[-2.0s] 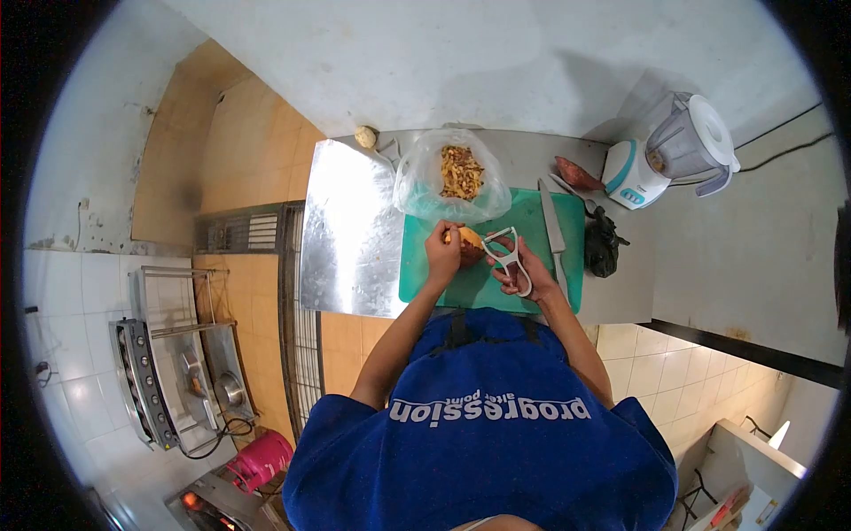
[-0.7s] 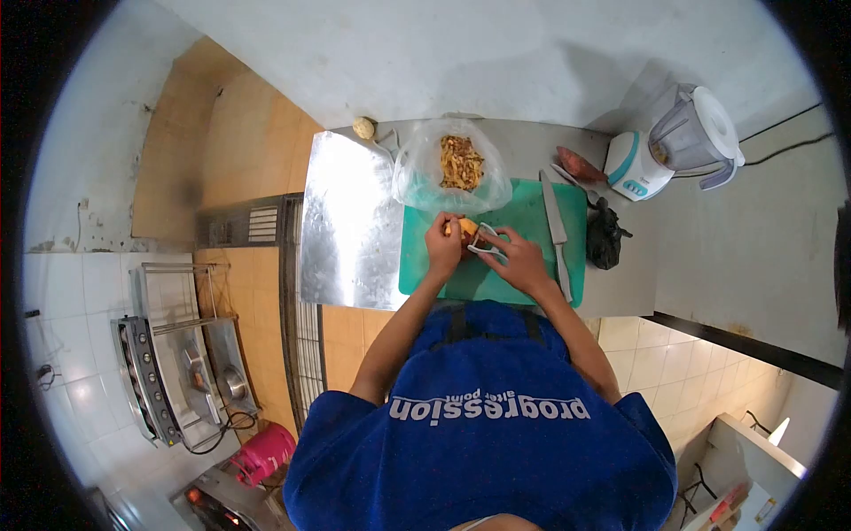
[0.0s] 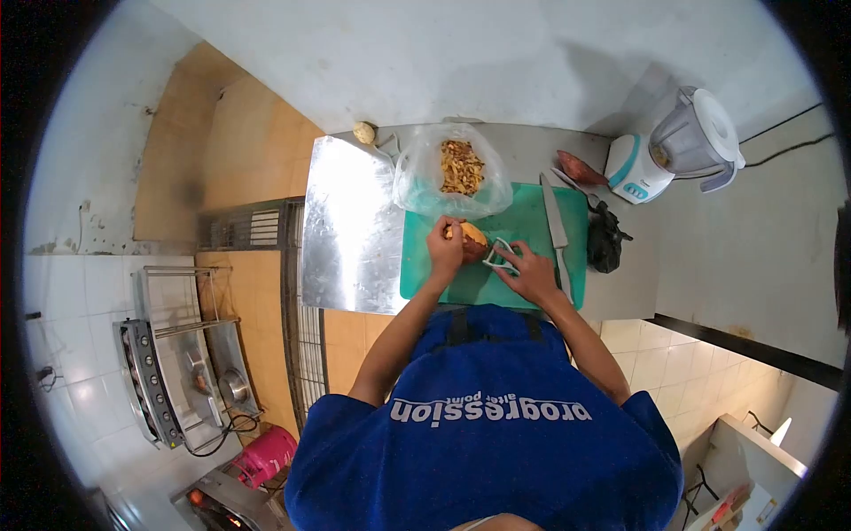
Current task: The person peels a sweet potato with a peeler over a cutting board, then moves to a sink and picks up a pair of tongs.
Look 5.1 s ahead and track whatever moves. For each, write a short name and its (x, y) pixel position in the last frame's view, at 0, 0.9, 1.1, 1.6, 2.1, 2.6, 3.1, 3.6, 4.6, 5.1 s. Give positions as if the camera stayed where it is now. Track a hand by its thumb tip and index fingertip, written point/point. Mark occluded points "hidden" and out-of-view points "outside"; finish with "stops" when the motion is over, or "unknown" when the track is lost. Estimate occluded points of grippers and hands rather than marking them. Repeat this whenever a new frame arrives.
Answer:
white Y-shaped peeler: (503, 260) (486, 251) (501, 259) (500, 253) (501, 253) (502, 259) (502, 259) (511, 241) (501, 237) (500, 240)
left hand: (455, 217)/(460, 222) (457, 217)/(461, 221) (457, 216)/(460, 220) (457, 216)/(460, 220) (456, 214)/(460, 220) (455, 215)/(461, 221) (455, 215)/(460, 220) (459, 220)/(461, 221) (482, 228)/(483, 221) (480, 219)/(477, 213)
right hand: (496, 270)/(496, 249) (482, 265)/(480, 243) (494, 269)/(493, 247) (493, 264)/(493, 242) (494, 266)/(494, 244) (496, 273)/(495, 251) (496, 275)/(495, 252) (502, 249)/(519, 212) (495, 252)/(507, 210) (493, 252)/(509, 210)

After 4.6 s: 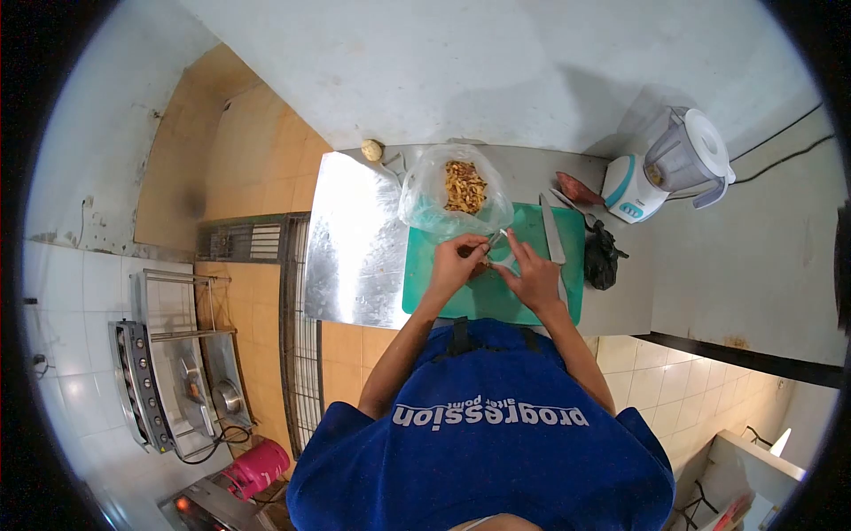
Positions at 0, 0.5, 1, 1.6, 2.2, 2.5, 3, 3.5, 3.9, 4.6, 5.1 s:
partly peeled sweet potato: (476, 269) (476, 269) (476, 269) (476, 269) (476, 269) (476, 269) (476, 269) (466, 274) (459, 275) (395, 283) (404, 275)
white Y-shaped peeler: (503, 254) (501, 256) (501, 259) (501, 255) (485, 210) (492, 219) (496, 226) (497, 244) (501, 246) (440, 282) (437, 278)
left hand: (485, 245)/(485, 238) (483, 236)/(480, 230) (489, 244)/(487, 239) (487, 245)/(491, 232) (439, 205)/(441, 212) (426, 214)/(429, 221) (461, 236)/(455, 228) (482, 272)/(474, 247) (481, 277)/(463, 242) (421, 253)/(434, 250) (419, 248)/(434, 252)
right hand: (496, 268)/(509, 227) (494, 268)/(510, 227) (495, 271)/(505, 231) (494, 270)/(506, 228) (491, 216)/(498, 188) (498, 228)/(507, 200) (496, 233)/(509, 204) (490, 250)/(498, 218) (495, 257)/(510, 229) (440, 288)/(451, 263) (440, 284)/(461, 259)

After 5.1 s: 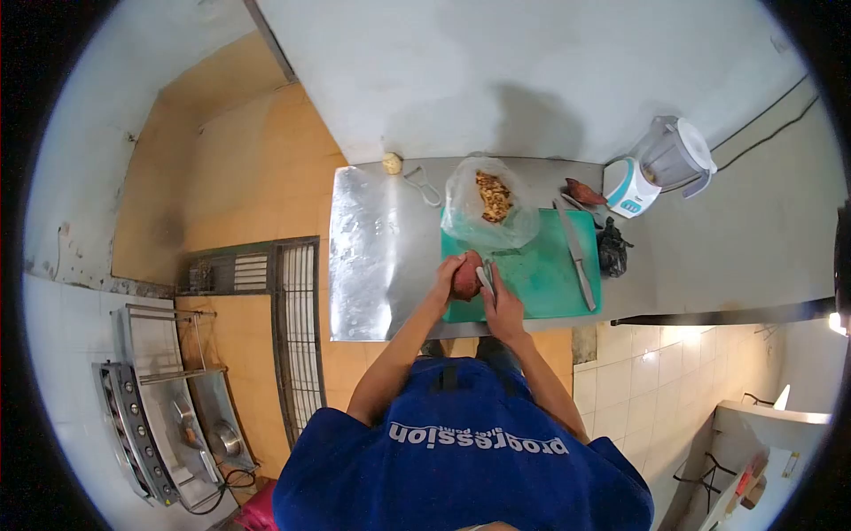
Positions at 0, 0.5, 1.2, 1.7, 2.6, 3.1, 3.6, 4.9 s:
partly peeled sweet potato: (465, 277) (496, 262) (361, 346) (237, 401) (212, 521) outside outside outside
white Y-shaped peeler: (487, 280) (540, 250) (528, 270) (528, 270) hidden hidden hidden hidden
left hand: (462, 254)/(470, 259) (491, 256)/(483, 245) (366, 317)/(377, 302) (246, 372)/(254, 360) (214, 505)/(215, 492) outside outside outside
right hand: (489, 286)/(504, 260) (536, 258)/(550, 237) (367, 345)/(361, 310) (255, 391)/(237, 367) (222, 515)/(204, 501) outside outside outside

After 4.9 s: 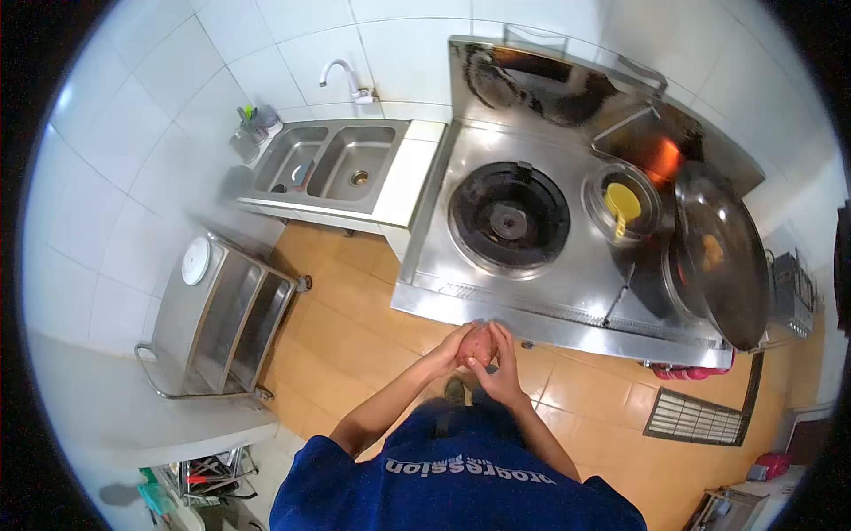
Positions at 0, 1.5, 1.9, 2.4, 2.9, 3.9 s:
partly peeled sweet potato: (476, 346) (249, 165) (243, 173) (241, 168) stops
left hand: (474, 319)/(491, 329) (246, 155)/(256, 159) (240, 165)/(250, 169) (236, 160)/(247, 165) (242, 157)/(252, 161) (243, 158)/(254, 162)
right hand: (473, 357)/(492, 322) (232, 112)/(234, 112) (249, 115)/(247, 116) (237, 102)/(241, 100) (234, 107)/(242, 107) (250, 111)/(250, 109)

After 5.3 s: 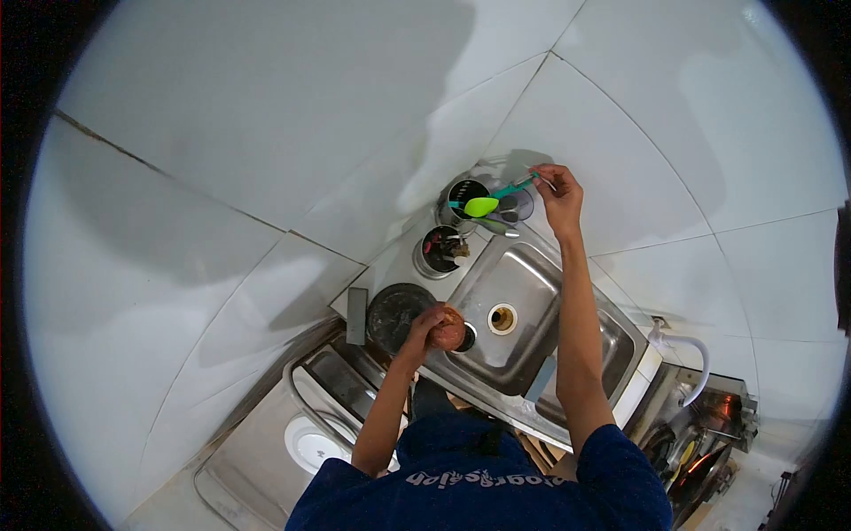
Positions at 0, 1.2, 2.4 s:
right hand: (534, 177)/(539, 166) (452, 206)/(453, 191) (526, 162)/(521, 152)

